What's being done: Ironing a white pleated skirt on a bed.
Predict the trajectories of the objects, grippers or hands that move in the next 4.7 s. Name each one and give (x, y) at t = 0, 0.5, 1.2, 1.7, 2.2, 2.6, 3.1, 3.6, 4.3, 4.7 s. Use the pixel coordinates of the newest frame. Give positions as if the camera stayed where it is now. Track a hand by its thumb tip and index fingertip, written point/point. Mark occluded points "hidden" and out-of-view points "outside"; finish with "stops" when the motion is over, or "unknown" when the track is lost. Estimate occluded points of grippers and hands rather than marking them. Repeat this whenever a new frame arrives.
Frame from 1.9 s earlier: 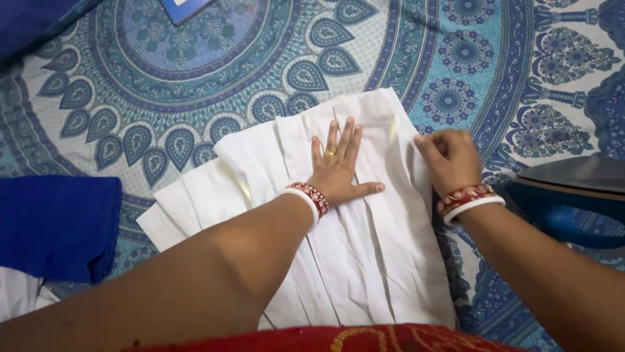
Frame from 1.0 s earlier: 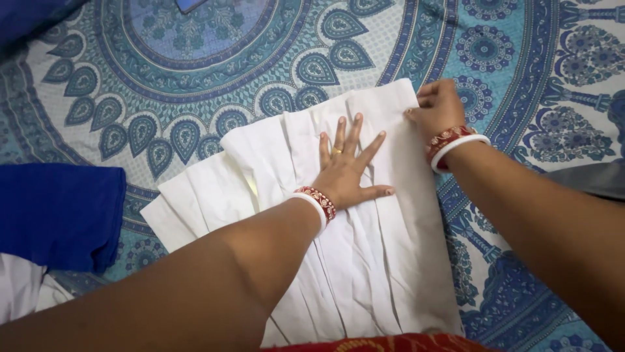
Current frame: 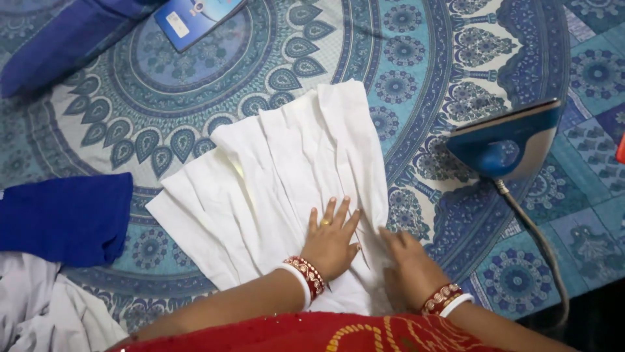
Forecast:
white pleated skirt: (298, 205) (300, 220) (299, 234) (316, 244) (314, 251) (313, 249) (315, 248) (309, 232) (296, 211) (292, 211)
left hand: (358, 247)/(357, 209) (366, 282)/(386, 244) outside/(407, 304) (413, 346)/(404, 289) (405, 348)/(401, 311) outside outside/(338, 349) (222, 230)/(220, 220) (218, 156)/(218, 150) (216, 153)/(215, 152)
right hand: (391, 272)/(379, 229) (406, 273)/(415, 267) (398, 244)/(387, 231) (376, 219)/(367, 223) (376, 232)/(355, 223) outside/(371, 329) (389, 341)/(373, 322) (301, 296)/(306, 263) (282, 286)/(297, 253) (276, 290)/(294, 254)

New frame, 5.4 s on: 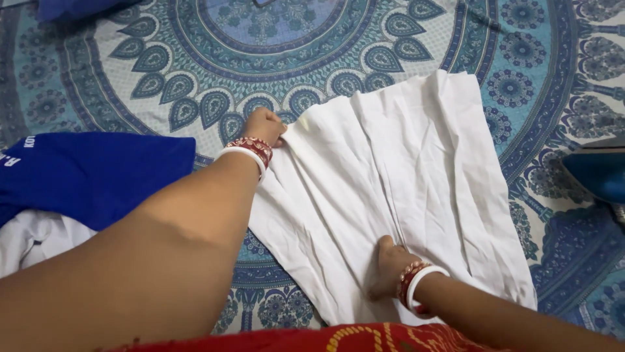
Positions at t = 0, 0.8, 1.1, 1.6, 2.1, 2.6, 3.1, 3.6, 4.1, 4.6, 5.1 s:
white pleated skirt: (383, 203) (387, 196) (393, 194) (392, 195) (396, 193) (392, 194) (393, 195) (395, 191) (394, 197) (398, 207) (393, 211)
left hand: (286, 126)/(279, 123) (295, 145)/(291, 147) (294, 146)/(292, 144) (292, 142)/(288, 138) (284, 137)/(285, 138) (243, 158)/(256, 145) (257, 148)/(255, 147) (260, 152)/(257, 146) (266, 163)/(260, 154) (286, 196)/(262, 161) (295, 211)/(259, 162)
right hand: (372, 295)/(388, 251) (332, 132)/(332, 120) (337, 137)/(329, 117) (318, 154)/(305, 130) (296, 171)/(293, 136) (295, 173)/(294, 135) (294, 186)/(293, 138) (299, 205)/(304, 188) (308, 213)/(318, 205) (321, 247)/(326, 251) (338, 280)/(345, 268)

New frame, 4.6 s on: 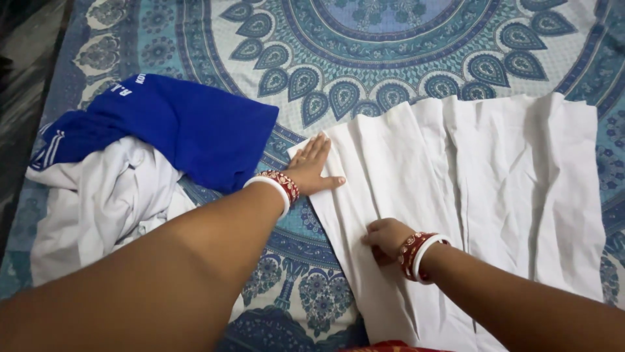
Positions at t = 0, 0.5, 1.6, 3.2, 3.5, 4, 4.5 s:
white pleated skirt: (454, 225) (449, 226) (449, 255) (433, 237) (436, 251) (438, 229) (438, 229)
left hand: (341, 179)/(326, 139) (347, 197)/(324, 139) (377, 271)/(346, 200) (365, 315)/(382, 268) (376, 323)/(385, 272) (379, 332)/(386, 276) outside/(390, 342)
right hand: (361, 239)/(364, 245) (369, 276)/(379, 267) outside/(398, 330) (425, 267)/(432, 260) (580, 335)/(589, 346) outside outside

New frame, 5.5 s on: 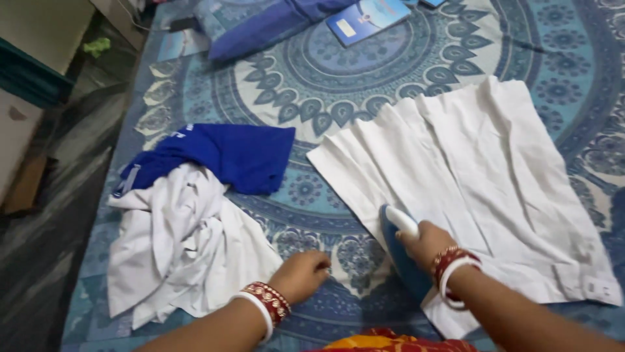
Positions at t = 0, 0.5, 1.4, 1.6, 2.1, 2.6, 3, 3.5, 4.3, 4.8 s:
white pleated skirt: (464, 200) (464, 200) (464, 200) (464, 200) (464, 200) (465, 183) (463, 179) (461, 181) (448, 171) (436, 156)
blue and white clothes iron: (407, 249) (406, 256) (396, 207) (393, 204) (413, 241) (400, 234) (392, 203) (383, 188) (356, 162) (343, 147)
left hand: (327, 270)/(327, 264) (340, 237)/(342, 215) (345, 208)/(345, 178) (347, 211)/(346, 178) (345, 236)/(353, 193) (330, 165)/(342, 151) (340, 134)/(348, 132) (350, 137)/(339, 137) (347, 135)/(336, 138) (322, 142)/(315, 148)
right hand: (397, 233)/(414, 239) (397, 247)/(413, 249) (387, 199)/(402, 204) (383, 192)/(398, 196) (400, 230)/(413, 235) (391, 225)/(408, 229) (384, 195)/(401, 199) (373, 184)/(389, 189) (347, 152)/(364, 161) (335, 137)/(351, 145)

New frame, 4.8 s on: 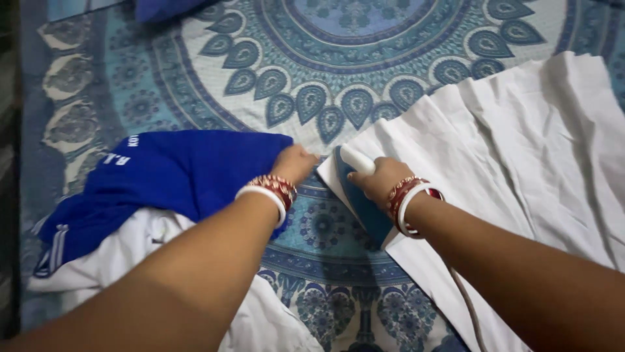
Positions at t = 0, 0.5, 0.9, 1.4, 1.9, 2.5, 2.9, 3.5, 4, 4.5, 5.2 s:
white pleated skirt: (503, 200) (503, 200) (503, 200) (503, 200) (509, 226) (511, 225) (485, 196) (483, 182) (485, 194) (512, 232) (523, 251)
blue and white clothes iron: (363, 191) (348, 171) (356, 198) (346, 196) (412, 252) (407, 257) (364, 191) (335, 158) (347, 187) (386, 242) (442, 301)
left hand: (319, 157)/(309, 163) (327, 184)/(319, 184) (310, 176)/(307, 166) (313, 171)/(306, 162) (318, 178)/(316, 185) (317, 177)/(313, 187) (317, 171)/(314, 180) (314, 173)/(316, 179) (314, 172)/(316, 177) (308, 174)/(313, 182) (356, 208)/(340, 209)
right hand: (350, 177)/(372, 182) (333, 155)/(355, 157) (340, 183)/(361, 185) (329, 181)/(352, 180) (394, 239)/(414, 244) (394, 248)/(417, 248) (349, 179)/(372, 179) (318, 146)/(343, 145) (331, 175)/(354, 173) (369, 227)/(397, 223) (430, 289)/(451, 291)

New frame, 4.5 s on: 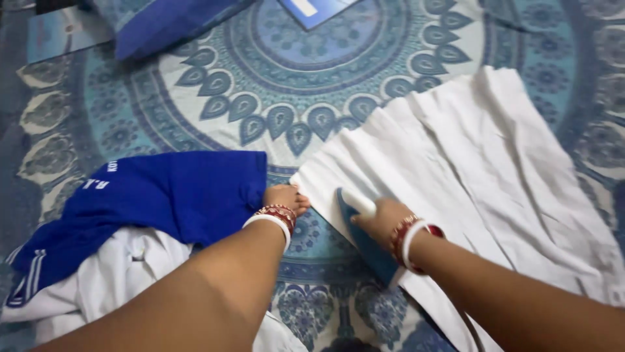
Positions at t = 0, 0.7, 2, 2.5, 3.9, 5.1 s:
white pleated skirt: (467, 205) (480, 223) (483, 196) (478, 190) (485, 188) (502, 195)
blue and white clothes iron: (369, 233) (422, 277) (404, 220) (382, 190) (406, 233) (429, 266)
left hand: (296, 186)/(301, 193) (341, 214)/(327, 218) (337, 148)/(327, 147) (341, 152)/(336, 147) (347, 136)/(343, 129) (373, 151)/(370, 153)
right hand: (353, 219)/(377, 216) (410, 266)/(429, 269) (391, 209)/(407, 212) (367, 177)/(383, 185) (397, 224)/(415, 232) (418, 258)/(436, 264)

